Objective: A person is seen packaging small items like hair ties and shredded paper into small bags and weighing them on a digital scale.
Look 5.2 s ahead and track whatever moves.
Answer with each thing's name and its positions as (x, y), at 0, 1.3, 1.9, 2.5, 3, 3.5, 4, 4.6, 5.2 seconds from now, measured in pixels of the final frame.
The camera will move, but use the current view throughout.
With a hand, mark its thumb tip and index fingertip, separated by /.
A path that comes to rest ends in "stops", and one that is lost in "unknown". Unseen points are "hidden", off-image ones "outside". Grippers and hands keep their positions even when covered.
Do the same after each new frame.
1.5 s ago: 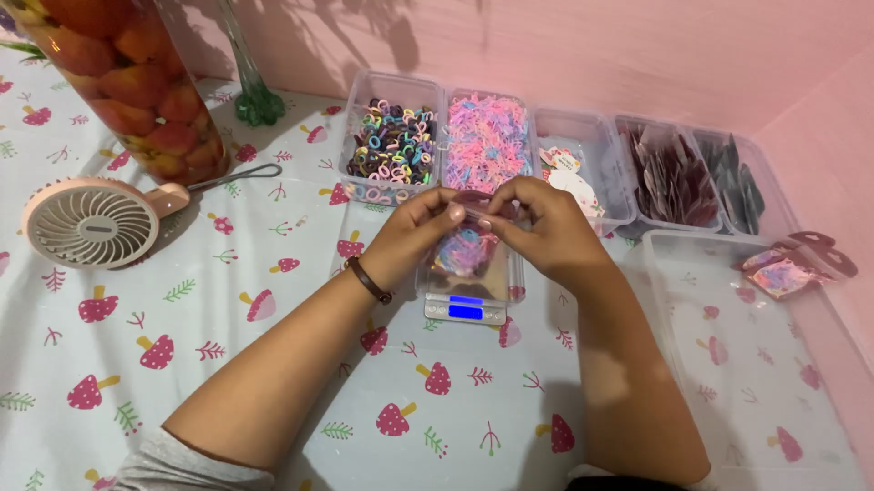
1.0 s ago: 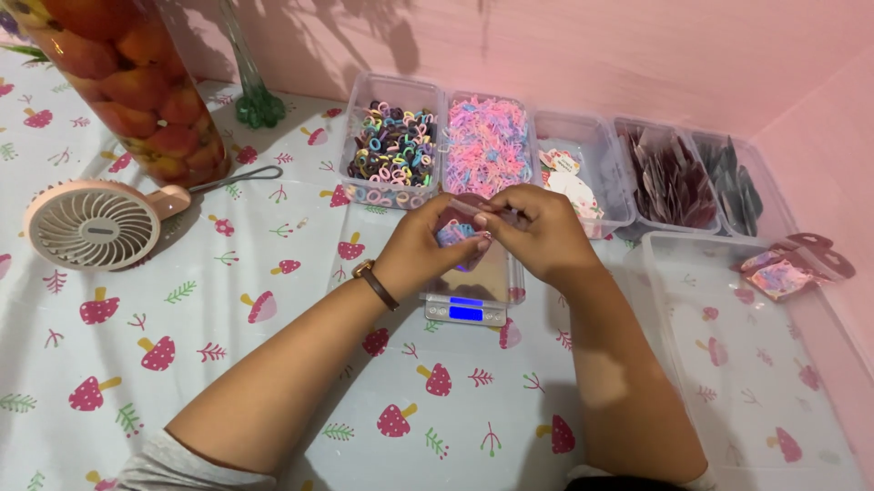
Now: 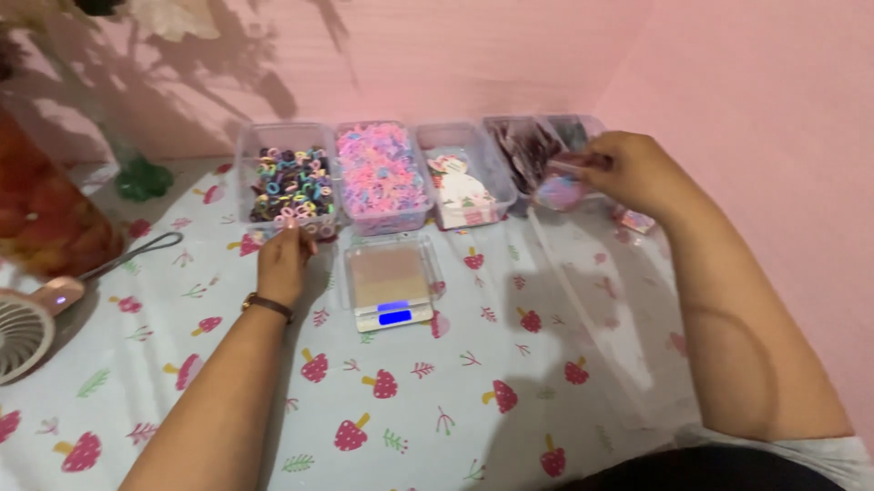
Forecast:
pink pouch filled with pastel elastics: (564, 183) (656, 216) stops
shiny pink zip pouch: hidden hidden hidden hidden (565, 156) (509, 117) (399, 230) (381, 265) (368, 261)
left hand: (293, 223)/(316, 250) (304, 232)/(319, 265) (308, 232)/(321, 265) (310, 232)/(323, 259) (314, 229)/(328, 259) (311, 226)/(325, 257) (327, 205)/(359, 196) (367, 244)/(403, 237) (369, 237)/(387, 241)
right hand: (583, 178)/(585, 165) (684, 214)/(682, 200) (675, 224)/(684, 189) (577, 186)/(569, 184) (576, 159)/(580, 161) (545, 99)/(554, 82) (409, 183)/(405, 166) (392, 210)/(385, 204) (396, 220)/(380, 216)

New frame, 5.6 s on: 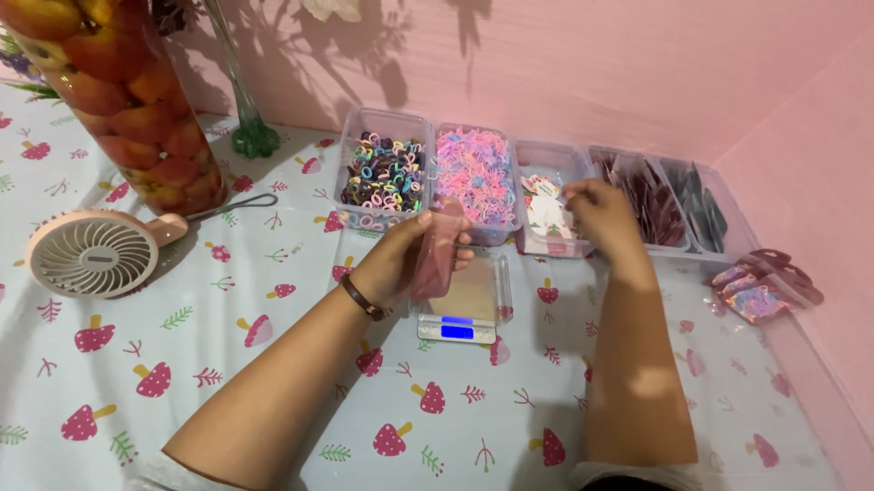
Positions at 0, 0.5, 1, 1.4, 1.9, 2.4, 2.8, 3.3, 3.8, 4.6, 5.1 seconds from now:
shiny pink zip pouch: (438, 252) (428, 249) (425, 248) (432, 249) (447, 256) (431, 266) (441, 270) (438, 257) (383, 235) (389, 243) (388, 243)
small thank-you card: hidden hidden (534, 185) (548, 153) (487, 185) (464, 235) (453, 262) (429, 274) (379, 251) (385, 258) (384, 258)
left hand: (428, 215)/(465, 226) (414, 211)/(459, 225) (410, 209)/(455, 224) (417, 210)/(459, 223) (439, 221)/(471, 233) (436, 230)/(478, 245) (457, 239)/(473, 255) (442, 228)/(470, 239) (364, 204)/(411, 209) (373, 211)/(414, 213) (373, 210)/(416, 214)
right hand: (569, 201)/(562, 192) (548, 194)/(544, 182) (537, 197)/(541, 177) (553, 151)/(553, 136) (502, 180)/(507, 164) (491, 228)/(483, 218) (487, 250)/(471, 248) (496, 242)/(466, 236) (530, 220)/(515, 206) (497, 185)/(492, 171) (472, 225)/(483, 186)

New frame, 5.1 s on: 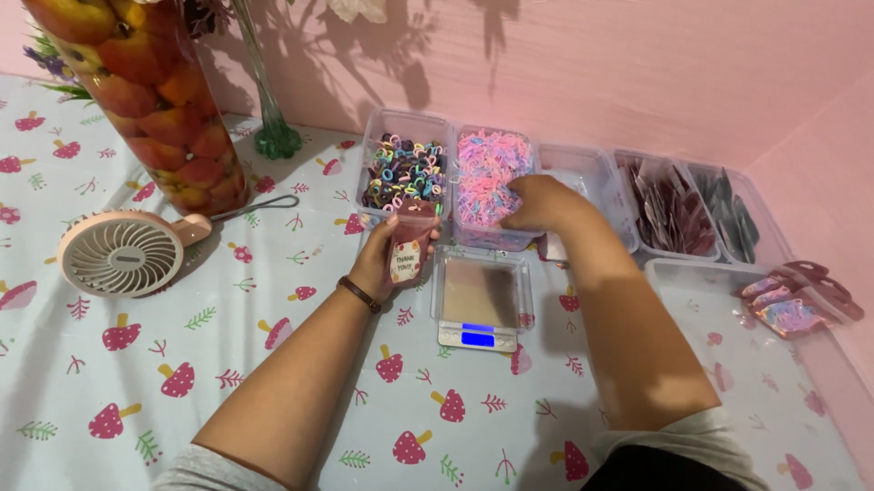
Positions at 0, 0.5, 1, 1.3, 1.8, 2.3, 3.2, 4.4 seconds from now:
bunch of pastel elastic hair ties: hidden hidden (529, 166) (525, 165) (514, 210) (479, 269) (472, 284) (472, 284)
right hand: (493, 230)/(505, 190) (527, 188)/(525, 178) (522, 173)/(520, 166) (523, 166)/(525, 159) (510, 206)/(513, 198) (495, 278)/(490, 259) (510, 260)/(502, 254) (504, 255)/(491, 249)

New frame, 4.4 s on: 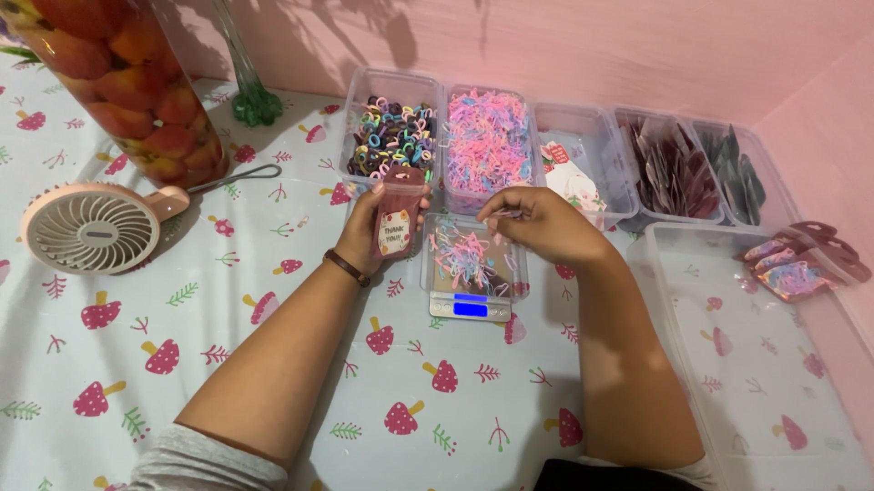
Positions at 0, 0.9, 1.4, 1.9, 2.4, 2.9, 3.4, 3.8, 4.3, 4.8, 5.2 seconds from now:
shiny pink zip pouch: (397, 217) (397, 216) (397, 216) (398, 217) (399, 218) (398, 215) (399, 215) (401, 215) (403, 205) (428, 209) (438, 216)
small thank-you card: (395, 233) (393, 232) (393, 232) (393, 233) (395, 234) (394, 231) (395, 232) (396, 231) (400, 224) (430, 228) (437, 234)
bunch of pastel elastic hair ties: (463, 255) (463, 255) (463, 255) (463, 255) (463, 255) (463, 255) (454, 261) (469, 267) (471, 262) (463, 268) (478, 273)
left hand: (380, 180)/(426, 183) (381, 182)/(426, 186) (380, 181)/(426, 185) (380, 181)/(426, 184) (386, 183)/(427, 187) (387, 181)/(425, 187) (387, 182)/(427, 186) (389, 182)/(427, 188) (384, 176)/(424, 172) (409, 185)/(437, 170) (425, 198)/(446, 179)
right hand: (495, 225)/(481, 218) (516, 235)/(480, 215) (508, 228)/(478, 219) (500, 223)/(478, 224) (542, 171)/(524, 161) (525, 142)/(505, 126) (463, 238)/(433, 239) (491, 244)/(468, 250) (482, 269)/(475, 240) (470, 263)/(464, 254) (493, 236)/(479, 227)

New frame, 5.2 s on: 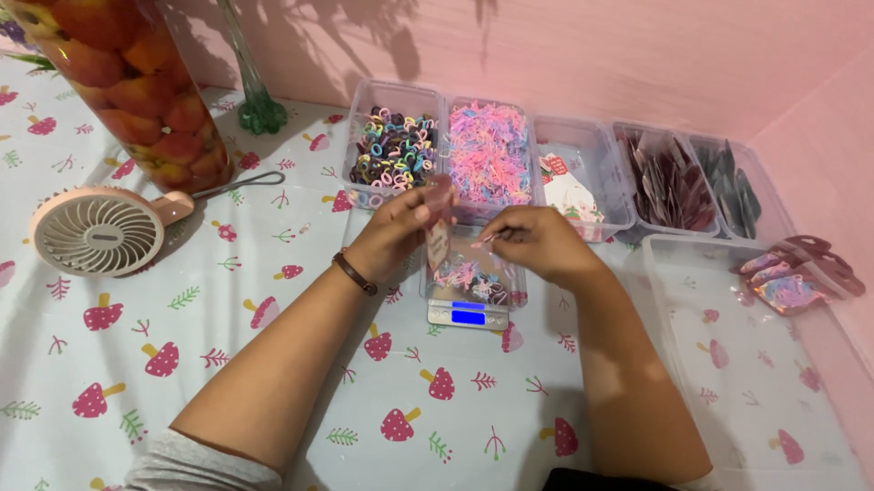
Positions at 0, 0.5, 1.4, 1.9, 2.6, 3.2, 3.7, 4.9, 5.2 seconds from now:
shiny pink zip pouch: (438, 226) (465, 244) (468, 255) (448, 225) (440, 223) (438, 221) (437, 222) (467, 249) (469, 248)
bunch of pastel elastic hair ties: (470, 280) (470, 280) (470, 280) (470, 280) (470, 280) (458, 275) (453, 274) (479, 227) (480, 224)
left hand: (426, 209)/(447, 190) (472, 250)/(478, 231) (471, 268)/(485, 232) (446, 224)/(454, 195) (433, 209)/(447, 188) (424, 204)/(442, 188) (426, 203)/(445, 187) (476, 266)/(481, 213) (477, 262)/(482, 216)
right hand: (493, 248)/(479, 238) (487, 223)/(488, 203) (513, 243)/(485, 242) (526, 257)/(506, 250) (503, 288)/(484, 261) (482, 265)/(476, 252) (461, 275)/(454, 261) (483, 234)/(480, 219) (495, 233)/(484, 216)

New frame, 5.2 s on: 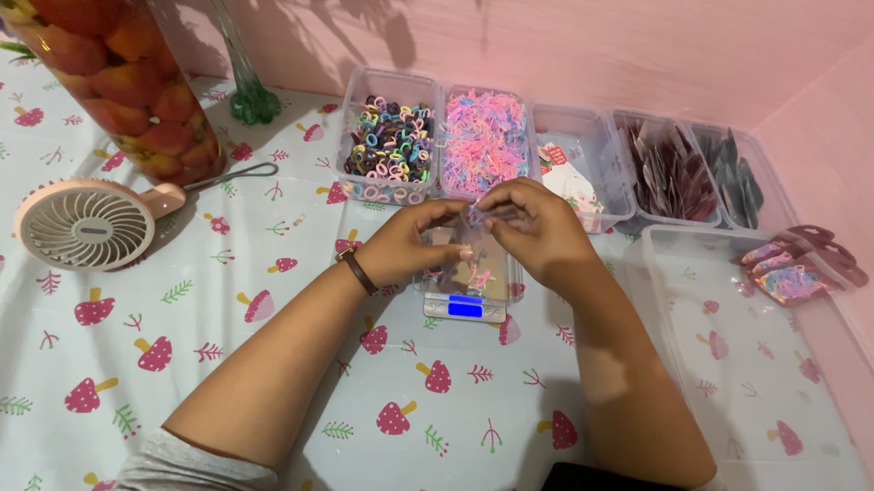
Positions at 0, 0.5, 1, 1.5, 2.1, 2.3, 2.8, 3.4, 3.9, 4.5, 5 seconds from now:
shiny pink zip pouch: (466, 240) (458, 229) (439, 208) (429, 200) (425, 199) (426, 199) (427, 199) (426, 200) (426, 202) (436, 210) (467, 243)
bunch of pastel elastic hair ties: (477, 215) (476, 277) (454, 261) (442, 259) (445, 272) (452, 272) (460, 262) (454, 261) (456, 262) (472, 252) (481, 227)
left hand: (474, 254)/(479, 207) (460, 236)/(466, 197) (430, 190)/(443, 172) (417, 178)/(433, 163) (415, 177)/(430, 164) (415, 177)/(431, 161) (416, 177)/(431, 162) (415, 176)/(430, 165) (415, 178)/(431, 164) (432, 195)/(443, 173) (476, 260)/(484, 210)
right hand: (492, 224)/(481, 206) (525, 224)/(501, 232) (484, 258)/(472, 262) (432, 284)/(442, 254) (456, 268)/(426, 265) (469, 267)/(451, 275) (464, 268)/(455, 250) (469, 256)/(440, 243) (467, 273)/(447, 254) (476, 245)/(466, 240) (488, 228)/(478, 221)

